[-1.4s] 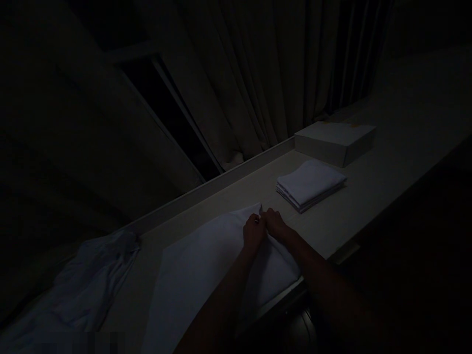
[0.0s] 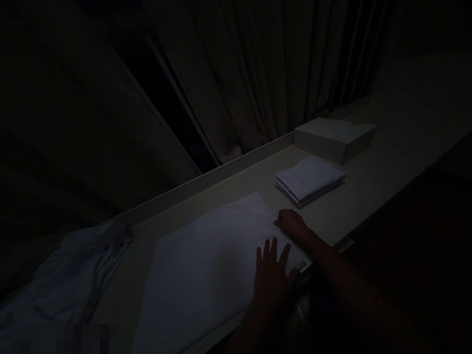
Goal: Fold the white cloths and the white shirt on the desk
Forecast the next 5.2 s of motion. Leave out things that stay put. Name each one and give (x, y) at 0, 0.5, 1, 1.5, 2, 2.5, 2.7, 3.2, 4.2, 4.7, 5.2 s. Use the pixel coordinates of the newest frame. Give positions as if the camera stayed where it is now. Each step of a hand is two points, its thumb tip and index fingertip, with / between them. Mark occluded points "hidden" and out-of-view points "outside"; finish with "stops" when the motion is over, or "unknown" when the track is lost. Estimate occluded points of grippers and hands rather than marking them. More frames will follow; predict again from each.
left hand: (297, 271)/(290, 244) (302, 276)/(295, 248) (299, 268)/(296, 245) (303, 277)/(294, 244) (300, 280)/(292, 247) (256, 244)/(256, 233) (228, 230)/(227, 219) (175, 259)/(169, 247) (171, 319)/(161, 301) outside outside/(141, 350)

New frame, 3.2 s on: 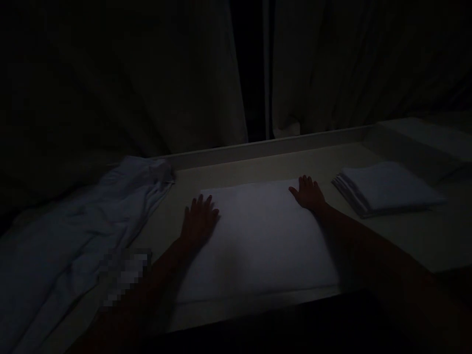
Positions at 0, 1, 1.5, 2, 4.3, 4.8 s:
white shirt: (257, 236) (257, 236) (257, 236) (257, 236) (269, 337) (247, 244)
left hand: (217, 214)/(211, 201) (211, 269)/(203, 248) (141, 308)/(121, 302) (189, 312)/(182, 283) outside/(118, 349) unknown
right hand: (291, 189)/(301, 178) (304, 221)/(301, 203) unknown

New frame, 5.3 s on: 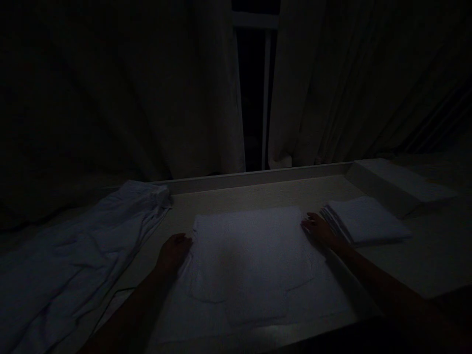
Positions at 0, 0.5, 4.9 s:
white shirt: (251, 264) (252, 266) (261, 285)
left hand: (192, 240)/(186, 238) (184, 304)/(182, 291) (198, 313)/(192, 295)
right hand: (304, 220)/(307, 216) (329, 270)/(327, 262) (332, 279)/(333, 276)

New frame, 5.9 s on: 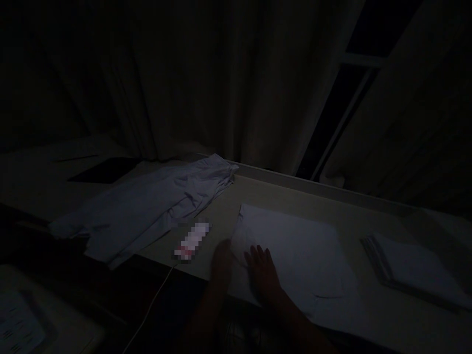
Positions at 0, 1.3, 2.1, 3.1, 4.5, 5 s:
white shirt: hidden (278, 265) (272, 263) (277, 257) (293, 257) (289, 262)
right hand: (251, 267)/(245, 253) (248, 214)/(242, 209) (239, 207)/(239, 203) (335, 271)/(337, 259) (355, 277)/(352, 263) (349, 283)/(345, 269)

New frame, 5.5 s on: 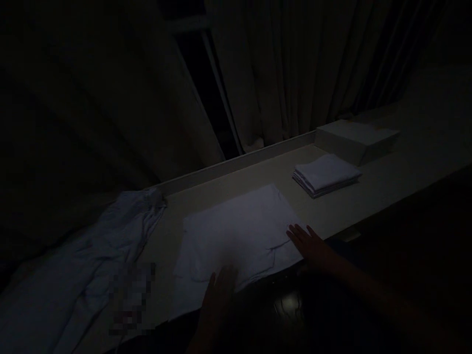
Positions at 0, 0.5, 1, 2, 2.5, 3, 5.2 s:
white shirt: (236, 241) (236, 241) (245, 253) (239, 221) (241, 222) (238, 240) (229, 240)
left hand: (224, 293)/(238, 273) (191, 315)/(210, 280) (173, 318)/(193, 293) unknown
right hand: (298, 263)/(288, 235) (317, 251)/(297, 244) (316, 251)/(300, 244) (281, 195)/(285, 197) (283, 197)/(283, 197) (289, 213)/(291, 216) (266, 206)/(269, 197)

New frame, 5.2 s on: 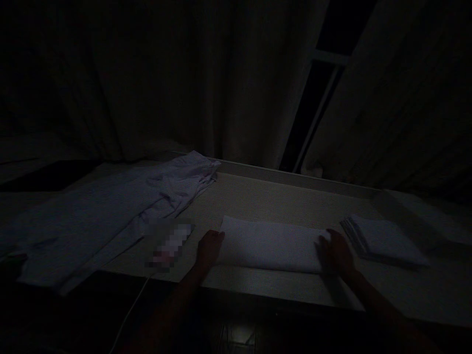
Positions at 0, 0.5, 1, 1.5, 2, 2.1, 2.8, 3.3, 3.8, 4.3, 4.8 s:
white shirt: (271, 245) (281, 246) stops
left hand: (221, 233)/(220, 237) (269, 261)/(270, 245) (268, 263)/(268, 244) (285, 233)/(278, 221) (282, 233)/(274, 221) (280, 235)/(273, 222) (280, 238)/(274, 224) (270, 237)/(271, 225) (278, 235)/(271, 222) (323, 275)/(319, 253) (261, 236)/(256, 222)
right hand: (324, 237)/(324, 229) (269, 254)/(271, 239) (294, 238)/(295, 227) (300, 236)/(301, 226) (301, 237)/(302, 226) (300, 238)/(302, 227) (320, 237)/(321, 228) (269, 250)/(274, 232) (328, 253)/(331, 241) unknown

